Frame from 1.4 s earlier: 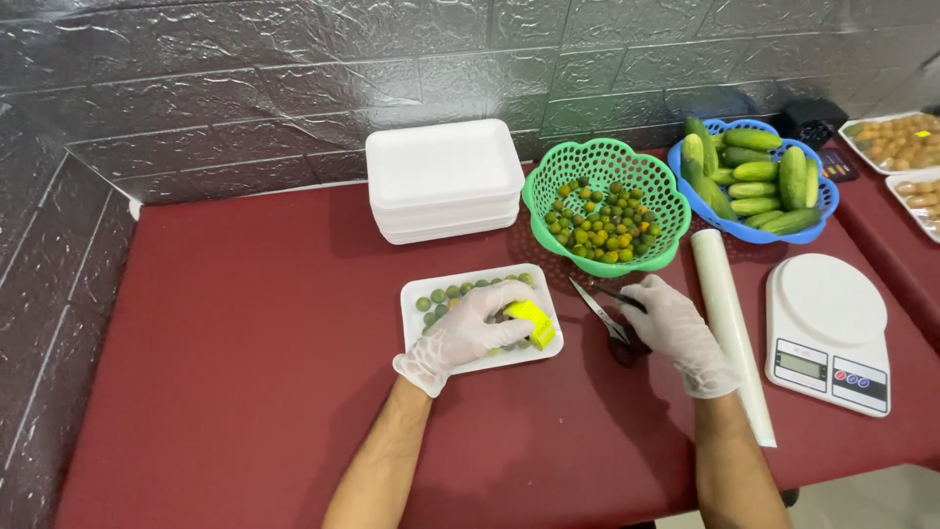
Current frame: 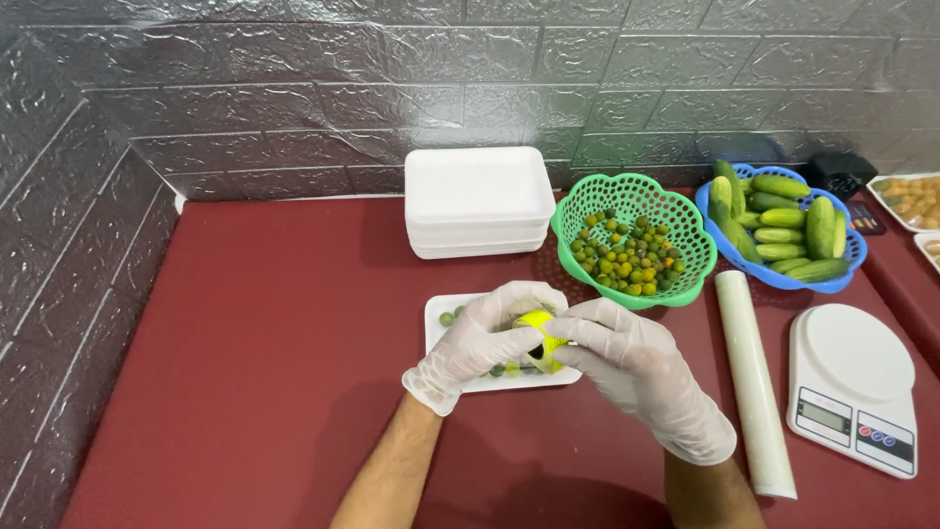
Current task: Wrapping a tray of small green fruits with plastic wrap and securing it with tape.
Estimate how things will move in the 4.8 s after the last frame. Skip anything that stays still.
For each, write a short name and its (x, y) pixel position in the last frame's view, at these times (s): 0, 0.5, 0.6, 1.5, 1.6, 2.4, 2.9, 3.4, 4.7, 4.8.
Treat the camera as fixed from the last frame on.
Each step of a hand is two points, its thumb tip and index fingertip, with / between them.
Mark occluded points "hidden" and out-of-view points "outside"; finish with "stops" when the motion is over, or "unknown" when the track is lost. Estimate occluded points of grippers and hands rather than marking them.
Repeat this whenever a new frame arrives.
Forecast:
yellow sticker tape roll: (539, 338) (540, 328) (540, 328) (533, 330) (534, 330) (535, 332) (534, 329) (530, 323) (478, 292) (480, 292)
left hand: (553, 338)/(560, 297) (554, 345)/(560, 303) (550, 346)/(561, 306) (547, 349)/(562, 311) (548, 349)/(563, 313) (553, 352)/(563, 314) (552, 357)/(559, 309) (542, 341)/(556, 307) (502, 299)/(492, 264) (502, 300)/(492, 264)
right hand: (553, 350)/(546, 330) (558, 348)/(557, 317) (560, 344)/(558, 318) (560, 346)/(555, 327) (562, 348)/(556, 328) (560, 347)/(557, 335) (558, 344)/(557, 338) (559, 333)/(555, 332) (500, 333)/(505, 335) (505, 339)/(508, 337)

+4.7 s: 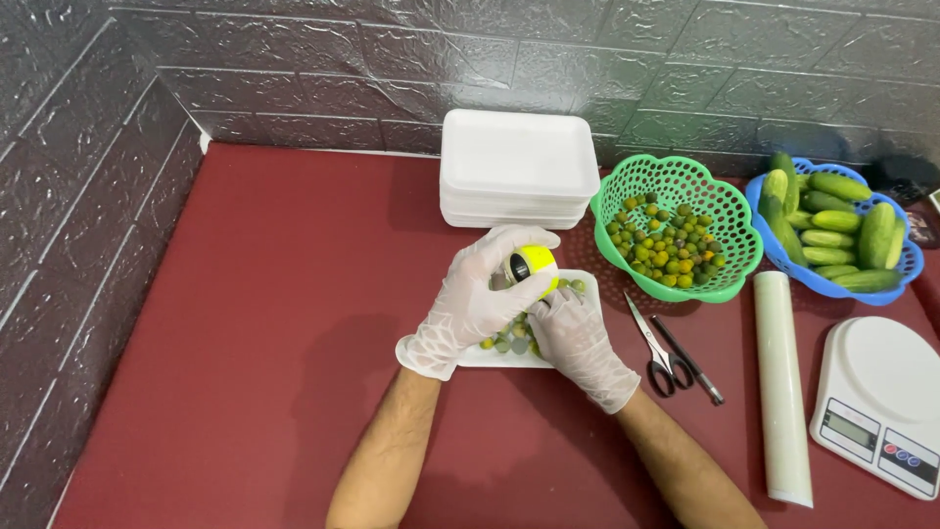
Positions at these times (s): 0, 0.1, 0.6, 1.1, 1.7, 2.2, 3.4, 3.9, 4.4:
yellow sticker tape roll: (532, 267) (533, 267) (541, 272) (590, 290) (639, 315) stops
black-handled scissors: (656, 351) (656, 351) (656, 351) hidden hidden hidden (670, 333) (676, 352) (676, 352)
left hand: (558, 277)/(551, 239) (557, 278)/(551, 239) (562, 286)/(562, 247) (595, 316)/(607, 268) (530, 308)/(525, 262) (495, 322)/(482, 285) (480, 325)/(468, 289) (474, 324)/(459, 294) (449, 316)/(442, 285)
right hand: (533, 310)/(538, 312) (537, 316)/(541, 314) (555, 316)/(538, 313) (587, 301)/(573, 295) (634, 335)/(641, 325) (623, 346)/(635, 324) (666, 358)/(667, 336) (608, 343)/(609, 322) (597, 340)/(594, 314)

